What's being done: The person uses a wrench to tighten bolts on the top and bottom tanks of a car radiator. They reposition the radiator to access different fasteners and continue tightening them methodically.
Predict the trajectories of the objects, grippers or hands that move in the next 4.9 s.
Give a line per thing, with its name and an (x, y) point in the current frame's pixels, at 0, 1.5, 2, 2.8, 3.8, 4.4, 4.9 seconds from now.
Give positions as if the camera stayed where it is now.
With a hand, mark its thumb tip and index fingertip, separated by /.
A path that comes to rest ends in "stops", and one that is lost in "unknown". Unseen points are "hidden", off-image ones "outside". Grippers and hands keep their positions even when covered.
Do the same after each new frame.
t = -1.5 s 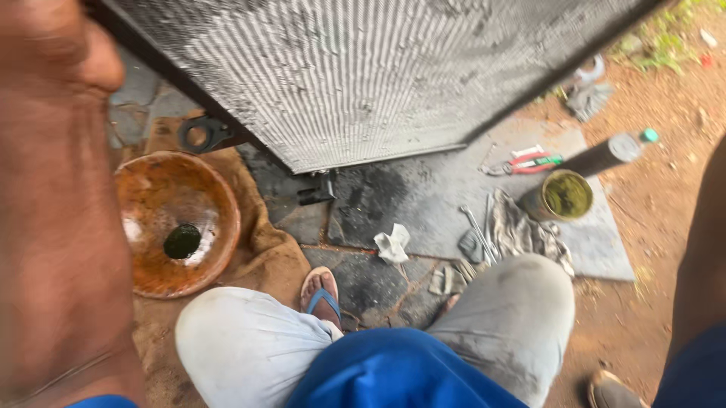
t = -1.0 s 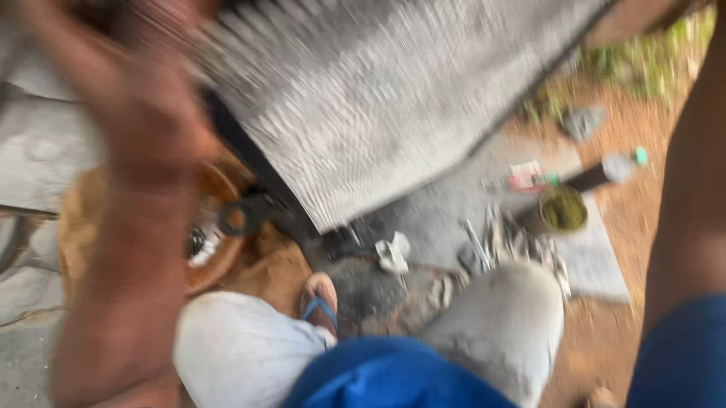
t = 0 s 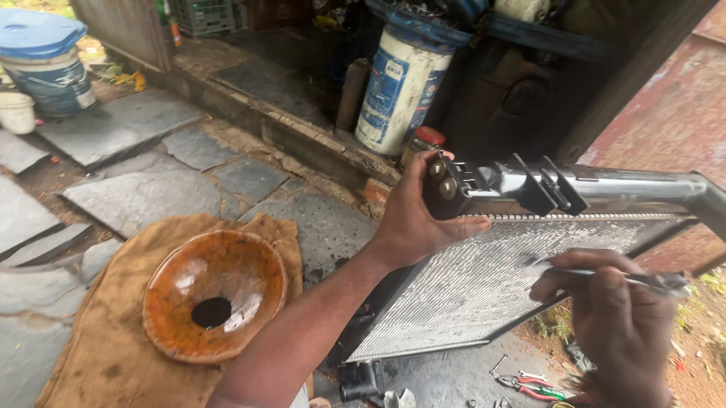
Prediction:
car radiator with black tanks: (510, 255) (528, 248) (529, 250) (536, 253) (541, 252) (531, 252) (531, 246)
silver open-ended wrench: (607, 275) (502, 200) (503, 204) (496, 221) (470, 237) (519, 206) (490, 222)
right hand: (600, 272)/(565, 261) (481, 200)/(479, 198) (495, 207)/(485, 208) (468, 222)/(474, 215) (452, 231)/(454, 224) (529, 209)/(498, 208) (483, 220)/(478, 224)

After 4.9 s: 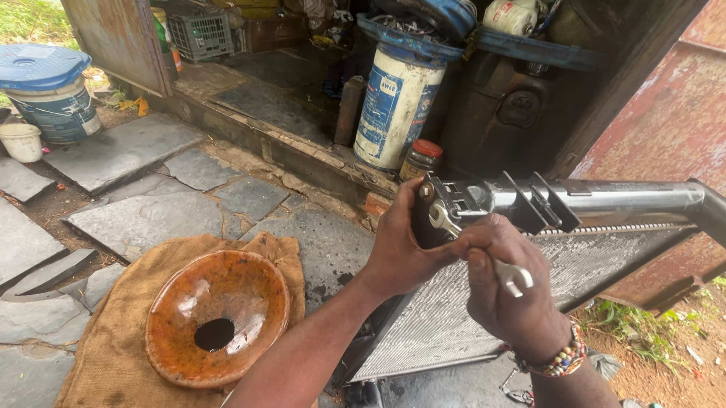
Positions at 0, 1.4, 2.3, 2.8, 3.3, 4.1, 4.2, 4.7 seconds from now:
silver open-ended wrench: (479, 248) (498, 215) (517, 215) (487, 221) (470, 217) (517, 211) (510, 210) (467, 231)
left hand: (475, 249)/(436, 183) (473, 247)/(436, 179) (471, 241)/(437, 179) (471, 243)/(439, 182) (471, 238)/(439, 195) (469, 237)/(444, 190) (469, 239)/(442, 192) (470, 228)/(437, 190)
right hand: (472, 246)/(468, 251) (498, 211)/(480, 225) (525, 206)/(497, 215) (480, 202)/(474, 204) (476, 215)/(467, 241) (527, 194)/(491, 202) (528, 184)/(493, 202) (468, 236)/(458, 252)

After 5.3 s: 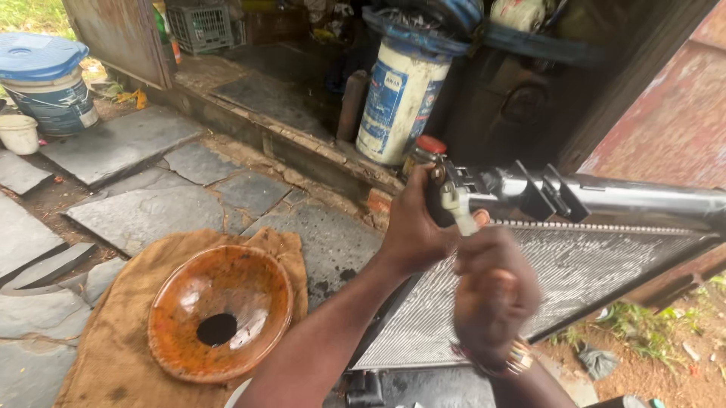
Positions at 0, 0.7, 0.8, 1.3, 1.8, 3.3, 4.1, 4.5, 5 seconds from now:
silver open-ended wrench: (474, 240) (486, 206) (487, 208) (474, 230) (439, 248) (469, 238) (479, 195) (494, 199) (475, 216)
right hand: (510, 270)/(474, 276) (503, 199)/(482, 208) (503, 204)/(481, 220) (487, 246)/(464, 259) (445, 294)/(427, 289) (460, 253)/(462, 252) (486, 182)/(486, 188) (515, 190)/(494, 233) (456, 243)/(468, 241)

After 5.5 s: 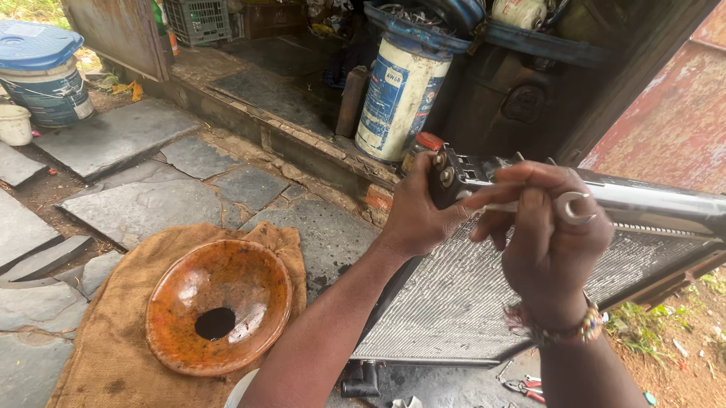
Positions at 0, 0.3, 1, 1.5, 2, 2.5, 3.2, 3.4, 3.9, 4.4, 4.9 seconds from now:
car radiator with black tanks: (533, 266) (538, 263) (540, 265) (534, 254) (544, 258) (533, 260) (535, 260) (533, 258) (538, 246) (541, 281) (547, 279)
silver open-ended wrench: (524, 206) (511, 181) (481, 198) (497, 207) (467, 210) (512, 164) (499, 177) (493, 179) (491, 205) (531, 135) (530, 134)
left hand: (482, 203)/(452, 169) (481, 204)/(453, 170) (489, 203)/(455, 177) (487, 210)/(456, 174) (484, 208)/(450, 169) (485, 205)/(456, 166) (490, 206)/(456, 167) (489, 204)/(454, 165) (483, 197)/(449, 148) (485, 221)/(452, 172) (490, 147)/(480, 117)
right hand: (525, 189)/(501, 183) (534, 167)/(493, 164) (474, 181)/(474, 201) (508, 188)/(485, 234) (454, 241)/(456, 234) (535, 147)/(502, 158) (504, 161)/(490, 168) (500, 163)/(483, 186) (498, 180)/(469, 215) (538, 107)/(500, 125) (540, 110)/(496, 107)

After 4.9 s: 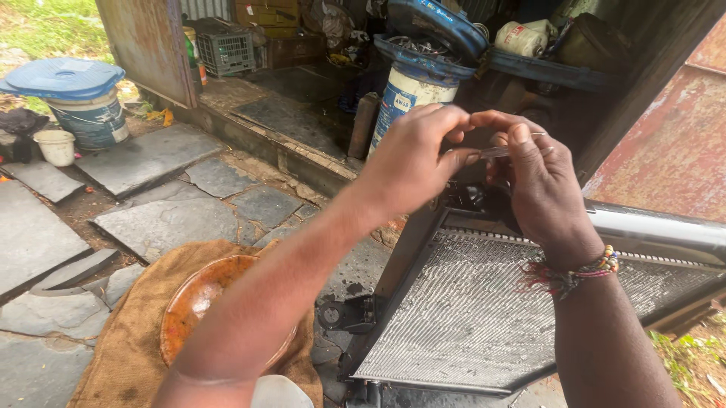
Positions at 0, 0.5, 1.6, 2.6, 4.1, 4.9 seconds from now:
silver open-ended wrench: (507, 148) (481, 131) (443, 144) (443, 149) (430, 135) (431, 138)
left hand: (473, 161)/(463, 133) (466, 155)/(464, 148) (446, 167)/(438, 168) (449, 160)/(442, 164) (439, 146)/(434, 151) (442, 150)/(434, 158)
right hand: (512, 126)/(476, 124) (496, 135)/(480, 118) (514, 177)/(511, 182) stops

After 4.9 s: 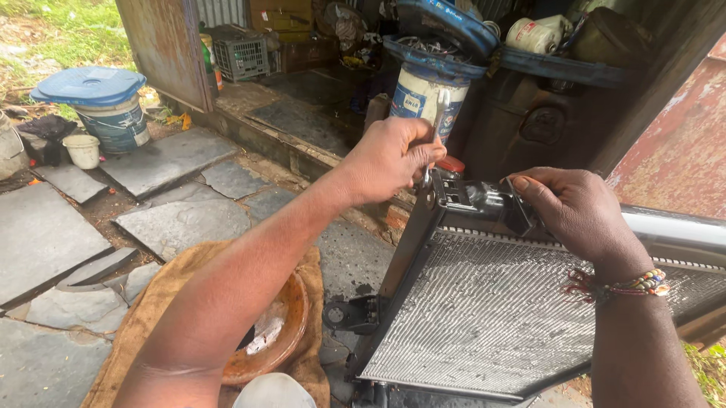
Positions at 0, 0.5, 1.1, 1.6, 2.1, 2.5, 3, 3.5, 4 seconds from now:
silver open-ended wrench: (436, 138) (449, 195) hidden hidden hidden hidden (440, 132) (439, 144) hidden
left hand: (447, 151)/(439, 159) (493, 210)/(462, 201) (462, 68)/(455, 118) (471, 66)/(455, 115) (475, 65)/(458, 116) (463, 78)/(447, 136) (456, 46)/(441, 104) (461, 70)/(452, 118) (466, 54)/(446, 112)
right hand: (520, 183)/(519, 181) (518, 206)/(516, 179) (512, 203)/(514, 179) (512, 200)/(513, 179) stops

